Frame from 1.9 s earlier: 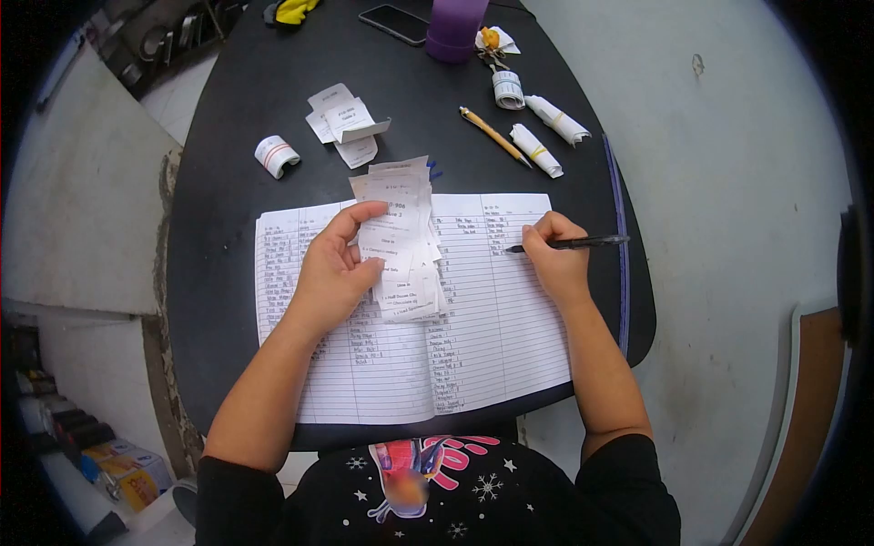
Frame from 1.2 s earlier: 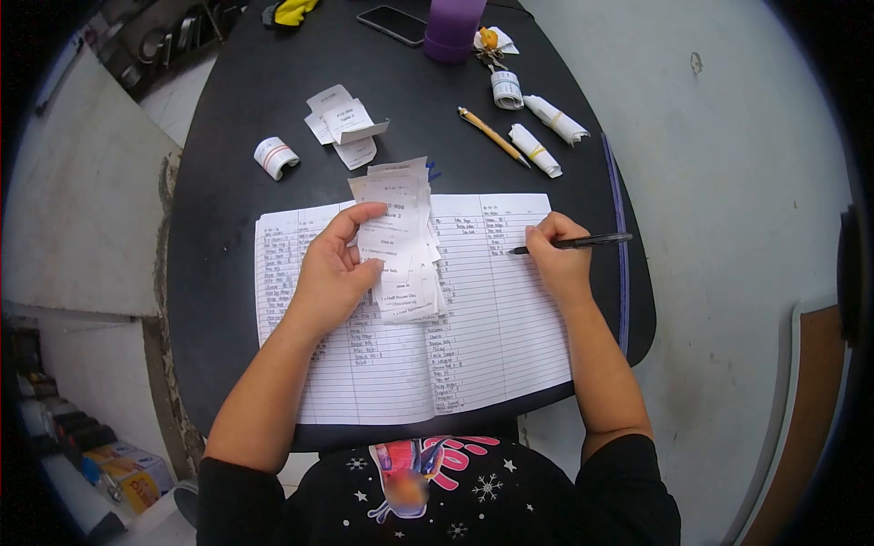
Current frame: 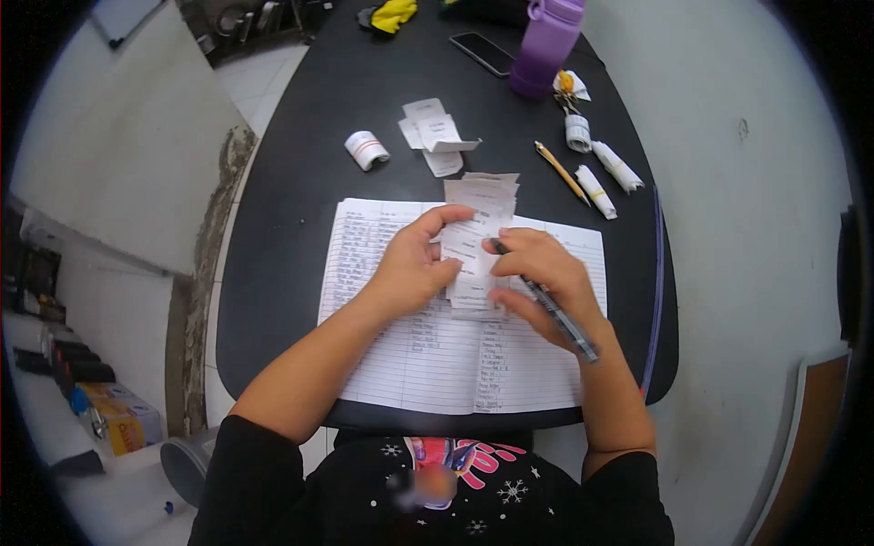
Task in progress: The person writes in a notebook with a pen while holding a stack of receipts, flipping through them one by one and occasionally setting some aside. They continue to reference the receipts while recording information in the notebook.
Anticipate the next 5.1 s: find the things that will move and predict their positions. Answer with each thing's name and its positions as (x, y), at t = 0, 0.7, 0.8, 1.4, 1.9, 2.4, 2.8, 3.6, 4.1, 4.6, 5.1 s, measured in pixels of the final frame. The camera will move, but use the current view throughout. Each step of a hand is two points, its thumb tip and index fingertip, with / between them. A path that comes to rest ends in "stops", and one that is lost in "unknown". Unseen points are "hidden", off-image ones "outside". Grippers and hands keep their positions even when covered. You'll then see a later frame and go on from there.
black pen: (544, 299) (533, 305) (534, 304) (537, 305) (536, 306) (538, 309) (538, 309) (539, 311) (618, 271) (614, 280) (609, 279)
right hand: (501, 292)/(505, 271) (494, 291)/(500, 279) (494, 290)/(501, 279) (497, 289)/(503, 281) (498, 286)/(504, 282) (501, 285)/(506, 282) (501, 287)/(505, 284) (503, 286)/(507, 280) (587, 249)/(593, 261) (577, 263)/(587, 281) (570, 263)/(580, 281)

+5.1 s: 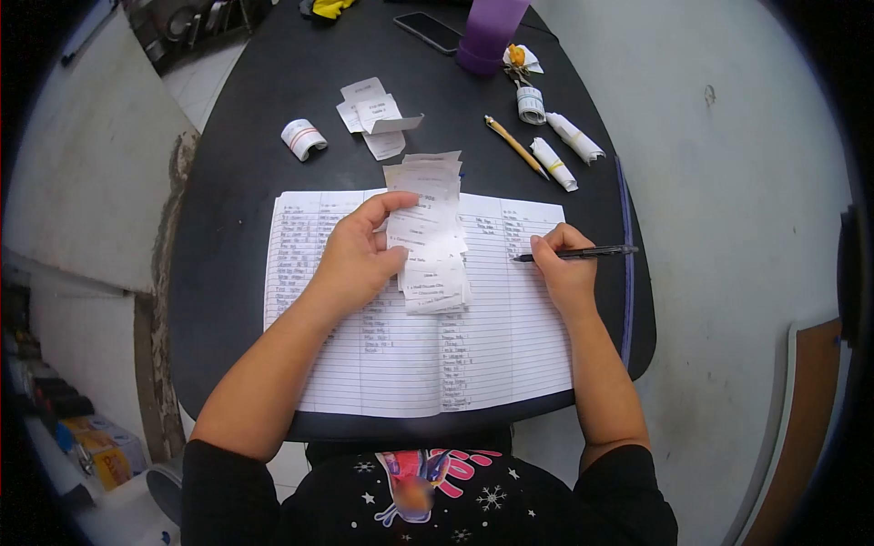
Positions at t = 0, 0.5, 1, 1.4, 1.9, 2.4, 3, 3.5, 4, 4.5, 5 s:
right hand: (531, 240)/(544, 258) (530, 241)/(542, 258) (532, 242)/(545, 259) (533, 242)/(546, 260) (534, 241)/(547, 258) (536, 241)/(548, 258) (540, 240)/(552, 259) (542, 241)/(554, 259) stops

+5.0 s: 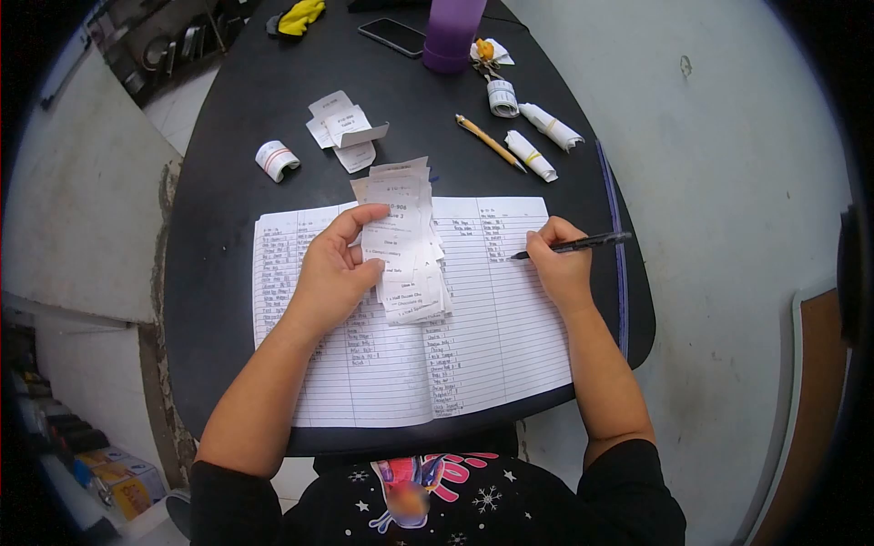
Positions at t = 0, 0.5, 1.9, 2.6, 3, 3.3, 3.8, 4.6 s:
black pen: (571, 246) (573, 247) (577, 245) (578, 246) (583, 242) (540, 257) (460, 285) (560, 164)
white paper receipt: (397, 228) (397, 228) (397, 229) (398, 231) (396, 231) (385, 225) (381, 222) (449, 92)
left hand: (382, 269)/(388, 213) (379, 268)/(388, 213) (379, 269)/(386, 212) (382, 270)/(387, 214) (382, 270)/(388, 214) (376, 265)/(381, 207) (394, 277)/(383, 202) (377, 262)/(376, 227)
right hand: (529, 234)/(542, 252) (530, 237)/(545, 254) (535, 237)/(550, 253) (535, 236)/(550, 253) (546, 227)/(555, 246) (470, 247)/(470, 225) (408, 264)/(409, 243) (491, 115)/(490, 118)

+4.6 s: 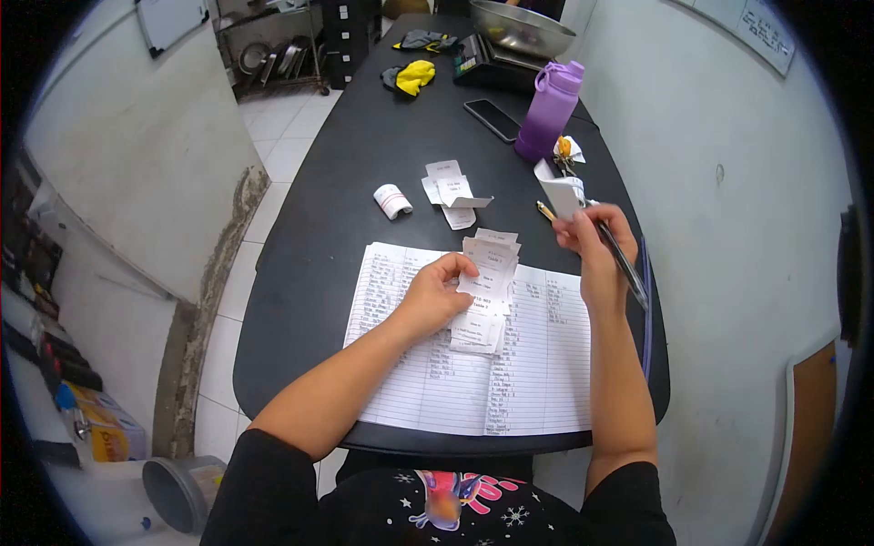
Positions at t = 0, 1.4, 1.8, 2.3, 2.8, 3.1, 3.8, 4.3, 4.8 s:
black pen: (615, 250) (555, 312) (531, 315) (525, 302) (526, 295) (526, 282) (533, 319) (532, 317) (521, 326)
stack of receipts: (485, 293) (508, 277) (509, 282) (508, 276) (496, 263) (495, 264) (492, 263) (502, 274) (488, 275)
white paper receipt: (559, 192) (456, 188) stops
white paper receipt: (482, 299) (507, 283) (510, 287) (508, 282) (498, 269) (497, 270) (495, 267) (503, 279) (487, 281)
left hand: (469, 301)/(475, 274) (480, 314)/(500, 253) (483, 319)/(503, 257) (483, 318)/(500, 256) (474, 305)/(478, 241) (475, 303)/(478, 240) (473, 301)/(480, 243) (481, 308)/(492, 251) (487, 303)/(493, 274)
right hand: (577, 211)/(576, 212) (516, 306)/(539, 279) (521, 322)/(531, 284) (518, 321)/(525, 288) (526, 302)/(544, 289) (531, 290)/(551, 278) (513, 301)/(531, 285) (518, 291)/(534, 289) (509, 299)/(523, 302)

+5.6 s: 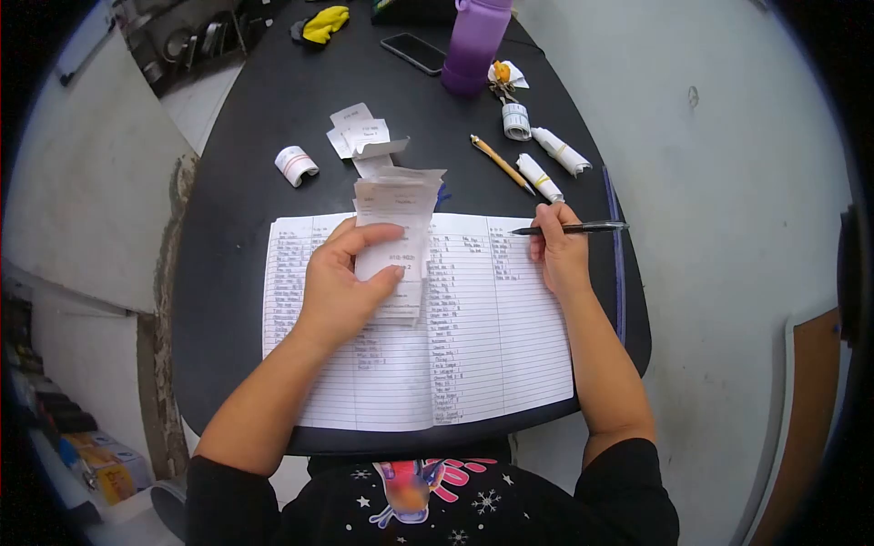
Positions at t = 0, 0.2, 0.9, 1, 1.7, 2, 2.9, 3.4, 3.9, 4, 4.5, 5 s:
black pen: (569, 229) (571, 235) (594, 248) (590, 254) (568, 269) stops
right hand: (537, 208)/(541, 226) (529, 218)/(544, 233) (548, 231)/(567, 247) (545, 237)/(565, 253) (523, 256)/(540, 274) (521, 259)/(535, 276) stops

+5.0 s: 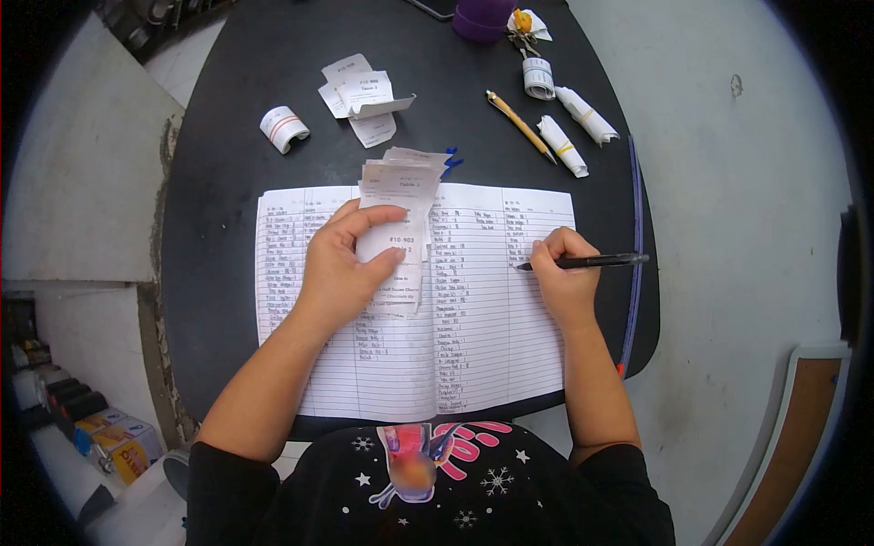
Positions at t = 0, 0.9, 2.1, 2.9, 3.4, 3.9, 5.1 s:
black pen: (583, 262) (592, 261) (591, 262) (592, 261) (594, 263) (599, 261) (565, 301)
stack of receipts: (396, 232) (397, 232) (395, 232) (395, 233) (395, 233) (394, 233) (426, 265)
white paper receipt: (395, 238) (395, 237) (395, 236) (395, 237) (394, 237) (394, 237) (470, 249)
right hand: (534, 244)/(550, 264) (544, 241)/(557, 262) (544, 243)/(559, 265) (548, 244)/(562, 264) (551, 243)/(564, 264) (554, 241)/(567, 263) (506, 273)/(535, 267)

